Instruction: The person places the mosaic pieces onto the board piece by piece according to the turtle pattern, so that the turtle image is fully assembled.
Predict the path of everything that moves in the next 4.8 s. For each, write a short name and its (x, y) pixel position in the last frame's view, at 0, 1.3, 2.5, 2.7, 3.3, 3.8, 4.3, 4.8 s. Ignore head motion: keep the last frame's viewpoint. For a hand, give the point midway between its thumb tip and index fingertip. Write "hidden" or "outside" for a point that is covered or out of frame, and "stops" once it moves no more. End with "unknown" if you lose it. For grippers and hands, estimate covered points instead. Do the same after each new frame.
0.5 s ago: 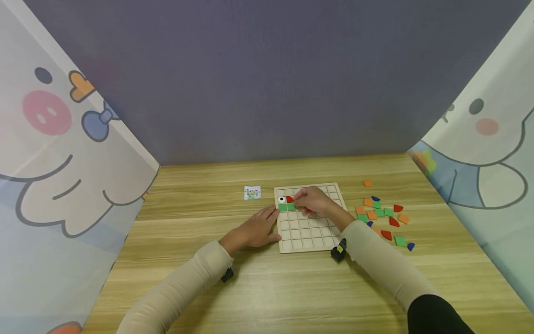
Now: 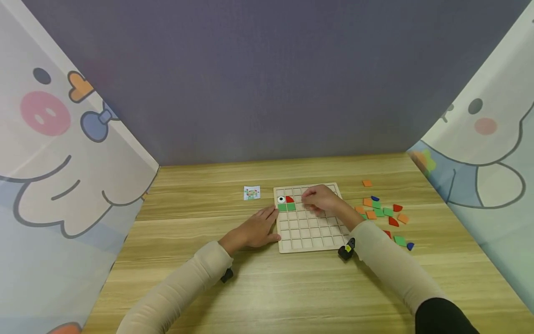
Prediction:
green square tile: (376, 205) (376, 205) (376, 205) (377, 206) (377, 203) (373, 199) (358, 199) (343, 200)
right hand: (302, 202) (358, 195) (382, 206) (382, 207) (382, 205) (377, 199) (361, 199) (346, 200)

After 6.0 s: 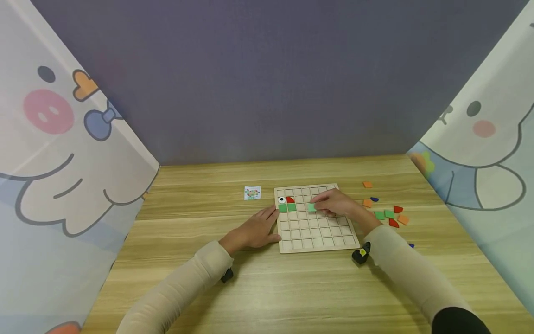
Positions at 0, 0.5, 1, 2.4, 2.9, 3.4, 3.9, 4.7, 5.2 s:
green square tile: (312, 208) (300, 213) (295, 215) stops
right hand: (313, 207) (302, 212) (296, 215) (307, 209) (331, 203) (356, 200) (380, 199) (399, 205) (401, 210)

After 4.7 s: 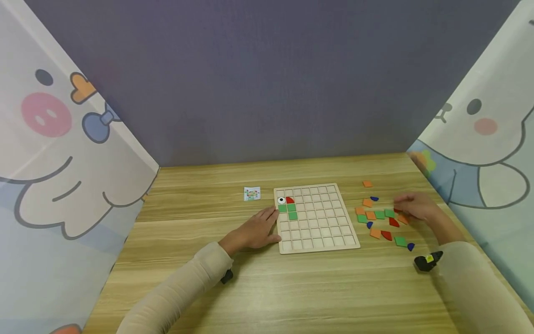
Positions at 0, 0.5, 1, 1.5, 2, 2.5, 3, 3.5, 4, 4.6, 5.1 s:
red quarter-circle tile: (397, 210) (397, 209) (397, 208) (394, 204) (377, 200) (353, 204) (329, 210) (309, 220) (297, 222) stops
right hand: (399, 204) (401, 210) (400, 213) (396, 207) (378, 203) (355, 205) (331, 213) (310, 224) (297, 227) stops

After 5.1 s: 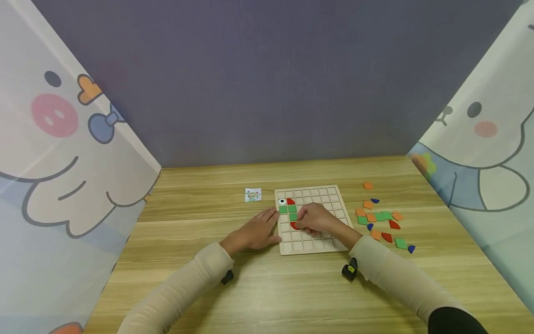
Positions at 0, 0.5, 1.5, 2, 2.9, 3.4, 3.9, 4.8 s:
right hand: (297, 228) (301, 224) (334, 207) (356, 201) (394, 215) (399, 226) stops

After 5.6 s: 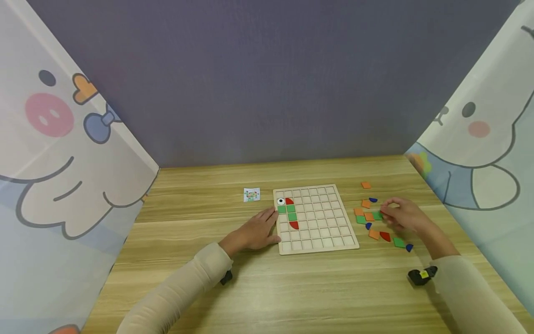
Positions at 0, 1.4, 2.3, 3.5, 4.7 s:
red quarter-circle tile: (385, 214) (347, 204) (320, 202) (300, 209) (301, 209)
right hand: (385, 211) (349, 202) (321, 200) (301, 207) (333, 195)

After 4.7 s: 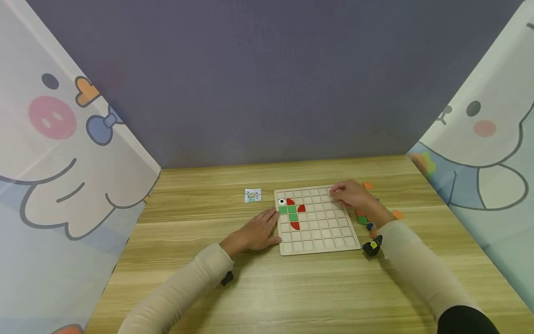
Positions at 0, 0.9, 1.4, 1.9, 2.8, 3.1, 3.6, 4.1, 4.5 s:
orange square tile: (367, 186) (367, 186) (366, 185) (366, 185) (367, 185) (366, 186) (355, 190) (333, 199) (319, 206)
right hand: (333, 195) (370, 181) (371, 186) (372, 187) (373, 184) (373, 185) (360, 189) (337, 198) (321, 205)

